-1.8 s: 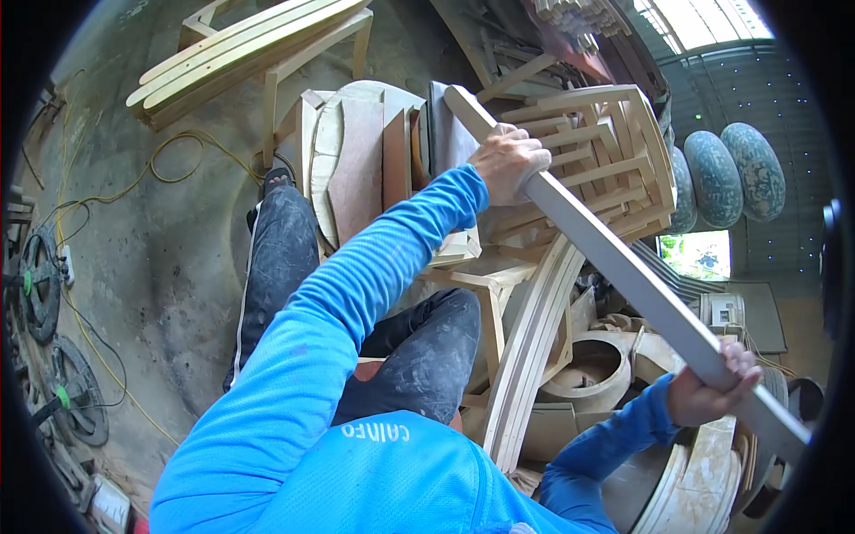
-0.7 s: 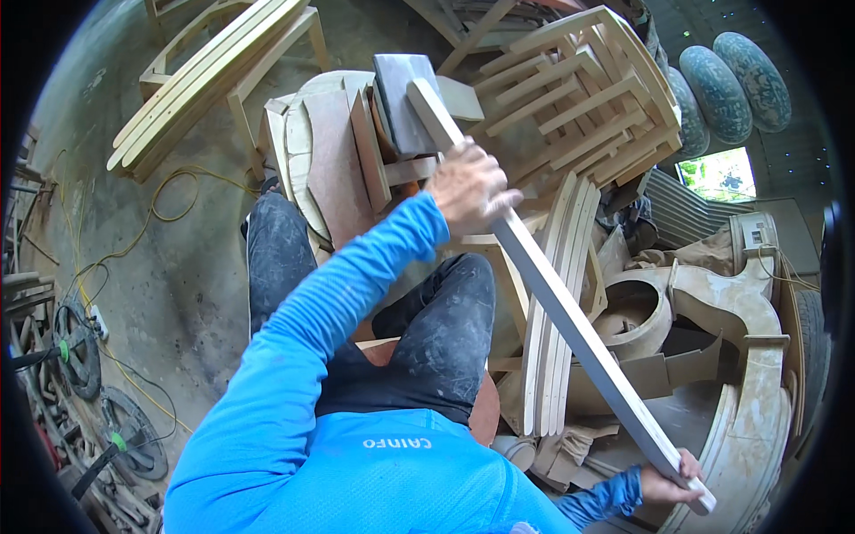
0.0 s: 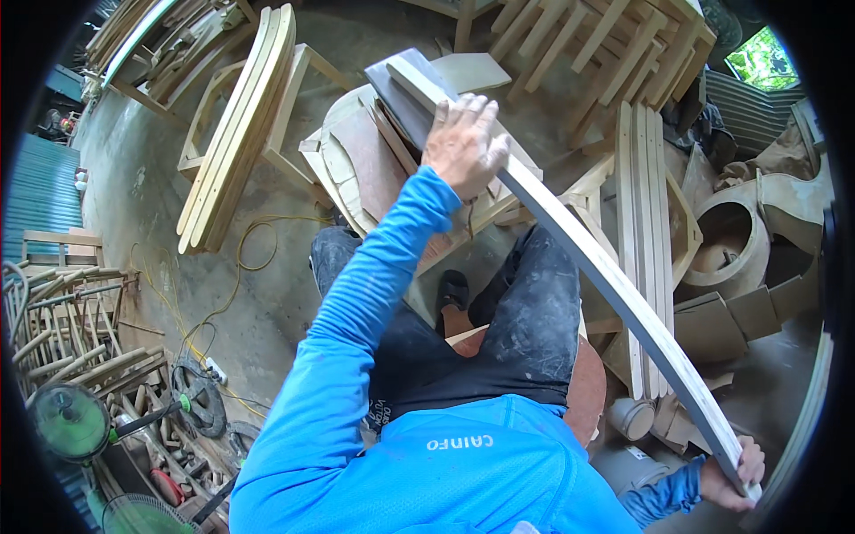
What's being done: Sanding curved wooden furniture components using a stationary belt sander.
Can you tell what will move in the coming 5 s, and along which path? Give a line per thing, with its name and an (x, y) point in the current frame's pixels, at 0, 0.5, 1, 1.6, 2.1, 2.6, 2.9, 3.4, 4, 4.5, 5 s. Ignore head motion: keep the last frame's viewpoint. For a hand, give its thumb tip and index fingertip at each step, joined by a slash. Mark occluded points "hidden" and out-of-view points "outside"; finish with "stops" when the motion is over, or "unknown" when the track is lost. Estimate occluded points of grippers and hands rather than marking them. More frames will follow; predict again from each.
long curved wooden chair leg: (568, 230) (522, 192) (510, 180) (515, 191) (493, 176) (436, 107) (409, 73) (367, 38) (422, 89) (556, 238) (558, 226)
left hand: (503, 138)/(489, 102) (458, 101)/(437, 69) (468, 113)/(439, 78) (488, 132)/(447, 90) (482, 123)/(445, 85) (415, 48)/(390, 21) (391, 20)/outside outside (395, 45)/(359, 21) (536, 183)/(494, 131) (518, 157)/(480, 117)
right hand: (744, 509)/(748, 484) (737, 469)/(749, 438) unknown

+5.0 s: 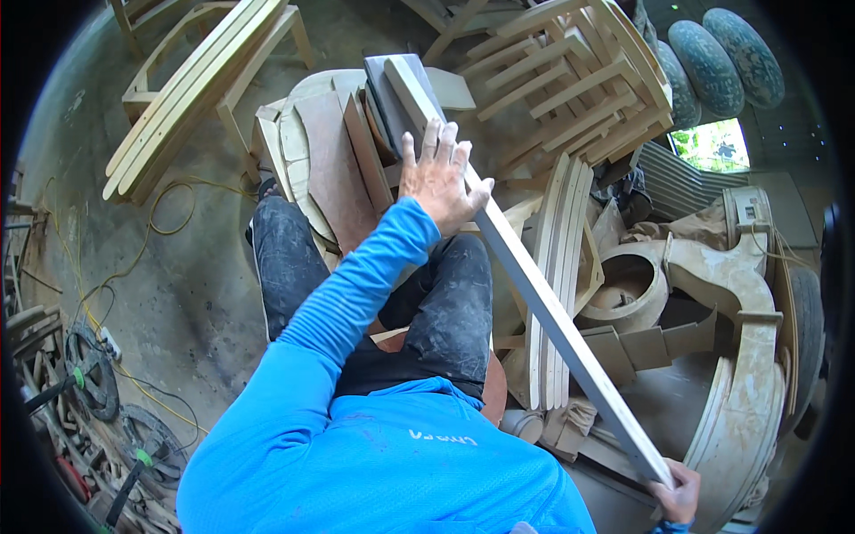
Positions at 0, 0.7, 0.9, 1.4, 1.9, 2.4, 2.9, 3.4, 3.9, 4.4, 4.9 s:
long curved wooden chair leg: (510, 251) (438, 133) (417, 104) (402, 63) (386, 25) (381, 9) (394, 39) (404, 10) outside (397, 7) (414, 88)
left hand: (486, 185)/(462, 140) (403, 49)/(397, 18) (402, 30)/(393, 3) outside outside outside (401, 24)/(368, 2) outside outside outside (425, 83)/(390, 49)
right hand: (655, 480)/(658, 465) (549, 375)/(559, 351) (524, 342)/(537, 317) (468, 243)/(483, 221) (432, 153)/(447, 132) (394, 107)/(411, 83) (422, 155)/(435, 123) (402, 82)/(419, 60) (401, 46)/(430, 24) (412, 108)/(431, 90) (460, 239)/(471, 213)

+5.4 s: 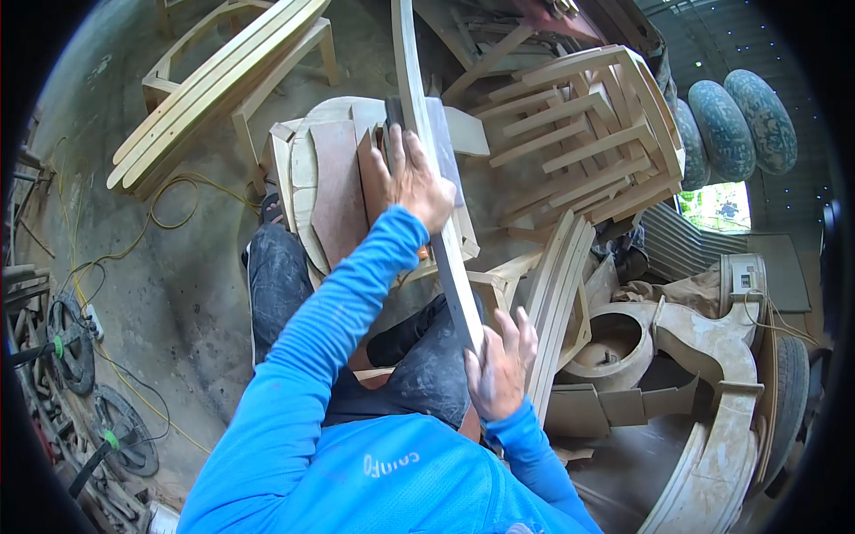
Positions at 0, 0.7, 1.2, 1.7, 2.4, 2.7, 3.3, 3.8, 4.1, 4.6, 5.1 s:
long curved wooden chair leg: (426, 154) (441, 56) (469, 27) (699, 183) (606, 249) (516, 247) (507, 278) (490, 267) (470, 229) (479, 207) (483, 197)
left hand: (441, 182)/(405, 133) (465, 32)/(430, 11) outside (675, 152)/(696, 125) (559, 208)/(564, 185) (507, 200)/(513, 195) (517, 271)/(526, 275) (505, 287)/(512, 248) (493, 218)/(473, 194) (476, 193)/(468, 153) (466, 285)/(470, 244)
right hand: (472, 356)/(483, 330) (437, 174)/(459, 145) (426, 101)/(454, 77) unknown

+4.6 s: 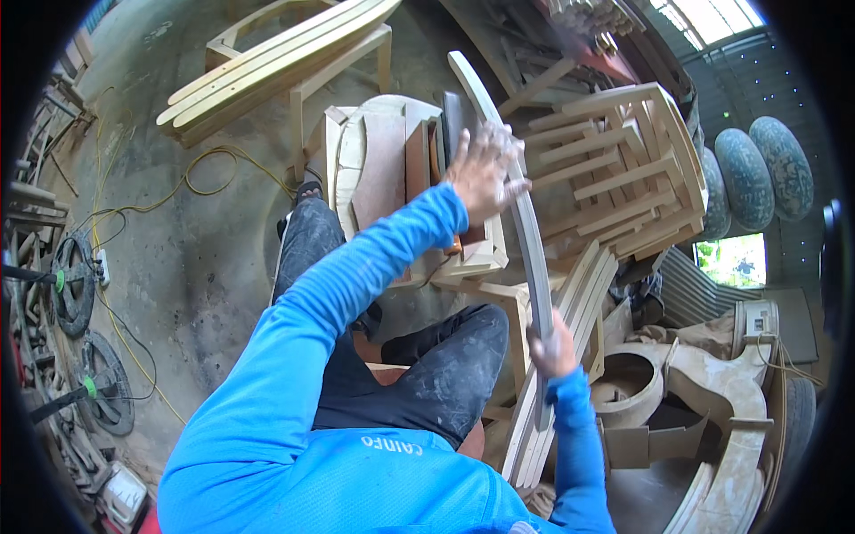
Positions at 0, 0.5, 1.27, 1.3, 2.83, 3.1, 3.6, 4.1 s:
long curved wooden chair leg: (522, 207) (524, 204) (586, 318) (585, 324) (556, 289) (549, 241) (529, 167) (579, 308)
left hand: (522, 190)/(519, 152) (506, 271)/(516, 227) (587, 335)/(602, 326) (587, 339)/(603, 330) (571, 330)/(579, 306) (538, 253)/(548, 220) (527, 203)/(523, 150) (607, 426)/(631, 384)
right hand: (533, 327)/(538, 314) (513, 214)/(521, 204) (663, 503)/(665, 489) (669, 501)/(672, 479) (688, 485)/(703, 457) (707, 450)/(697, 460) (648, 299)/(645, 304) (711, 532)/(706, 533)

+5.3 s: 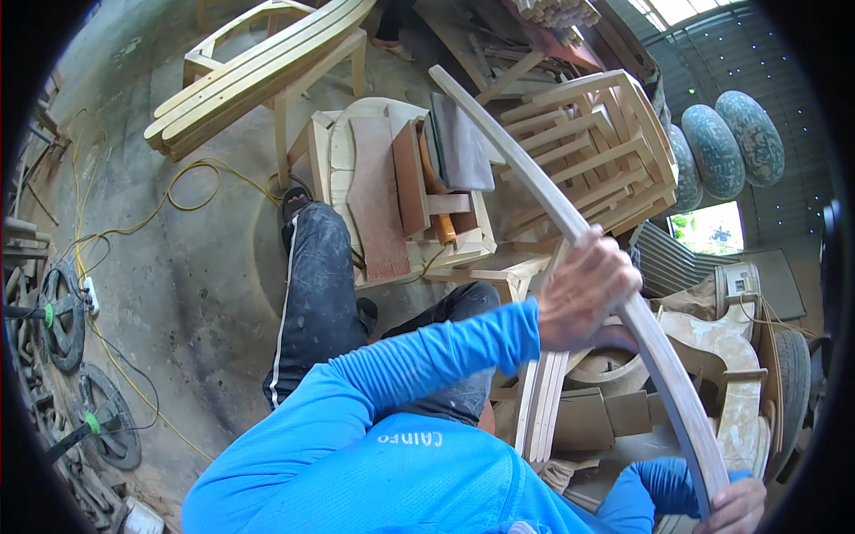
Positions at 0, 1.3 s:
long curved wooden chair leg: (594, 254) (500, 311)
left hand: (635, 351)/(634, 284) (509, 313)/(514, 310)

